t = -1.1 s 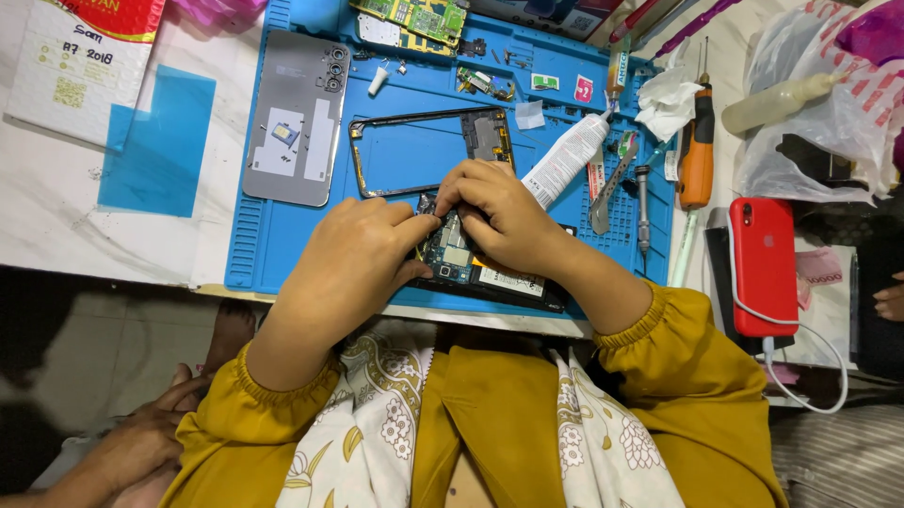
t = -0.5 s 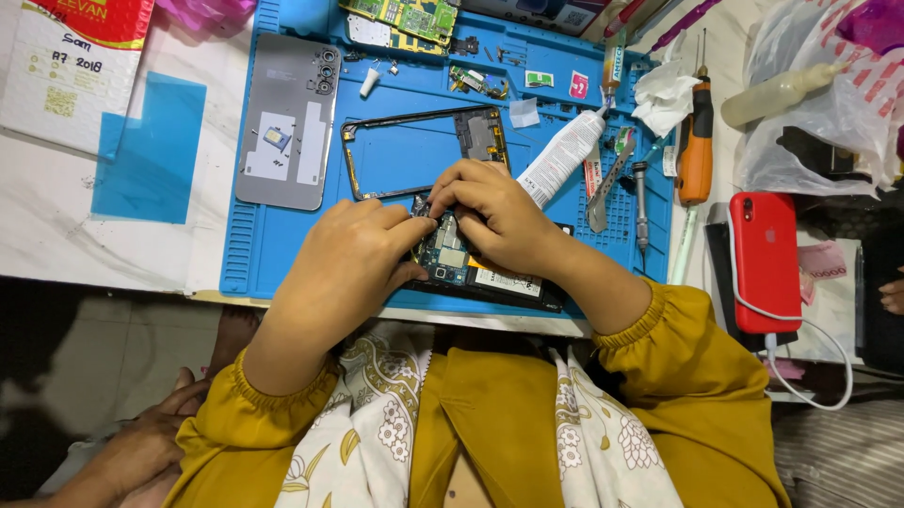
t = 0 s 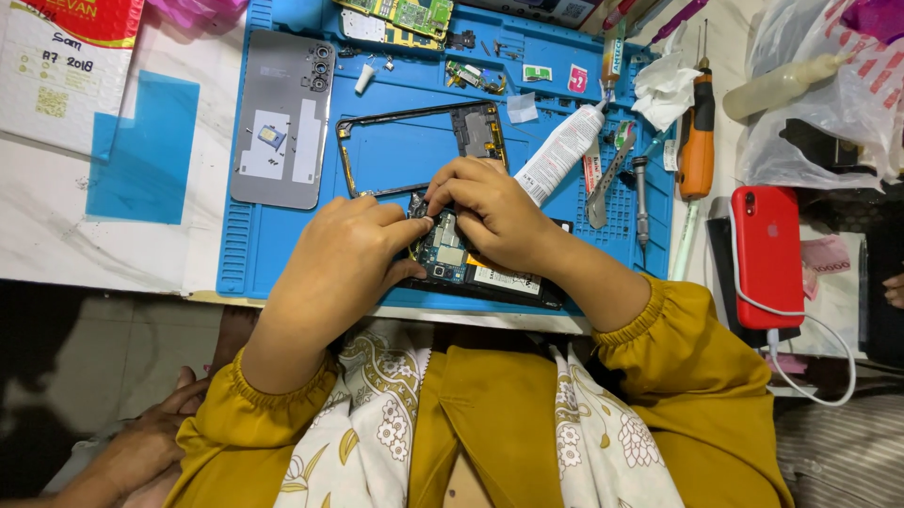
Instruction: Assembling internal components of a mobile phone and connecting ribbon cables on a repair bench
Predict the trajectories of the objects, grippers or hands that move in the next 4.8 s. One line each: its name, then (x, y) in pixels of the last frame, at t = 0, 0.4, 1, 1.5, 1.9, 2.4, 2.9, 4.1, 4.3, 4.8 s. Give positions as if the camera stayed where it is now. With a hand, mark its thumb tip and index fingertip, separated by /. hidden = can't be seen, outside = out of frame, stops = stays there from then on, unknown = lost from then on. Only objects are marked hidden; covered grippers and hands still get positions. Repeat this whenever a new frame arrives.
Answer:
right hand: (463, 207)/(433, 216) (465, 206)/(430, 217) (463, 205)/(430, 215) (465, 204)/(432, 218) (464, 205)/(431, 218) (465, 206)/(431, 219) (458, 209)/(432, 221) (432, 223)/(438, 228) (446, 212)/(444, 221) (562, 209)/(535, 170)

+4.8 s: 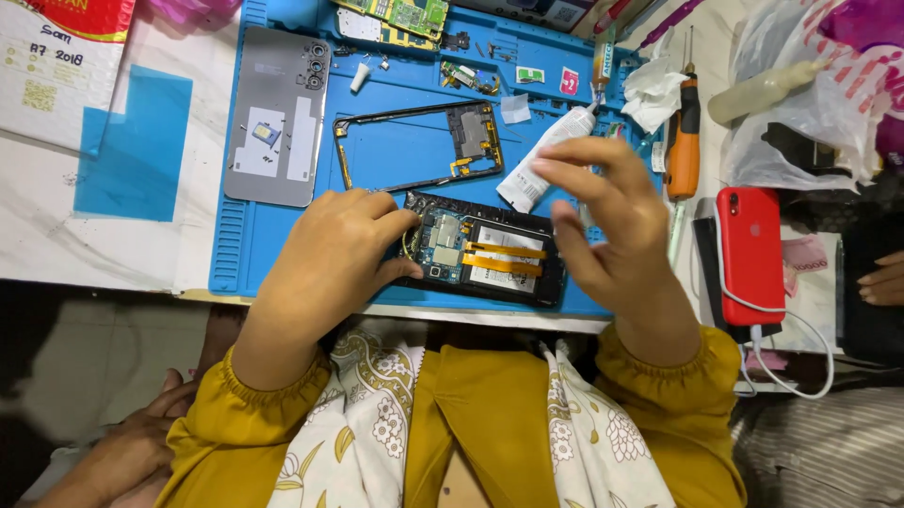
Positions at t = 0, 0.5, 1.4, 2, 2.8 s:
white glue tube: (545, 159) (545, 159) (545, 159) (545, 159) (563, 169)
left hand: (415, 272)/(410, 228) (430, 309)/(459, 201) (429, 298)/(457, 199) (435, 283)/(453, 192) (372, 141)/(360, 136)
right hand: (558, 205)/(533, 167) (554, 314)/(583, 233) (536, 298)/(573, 228) outside (590, 143)/(583, 134)

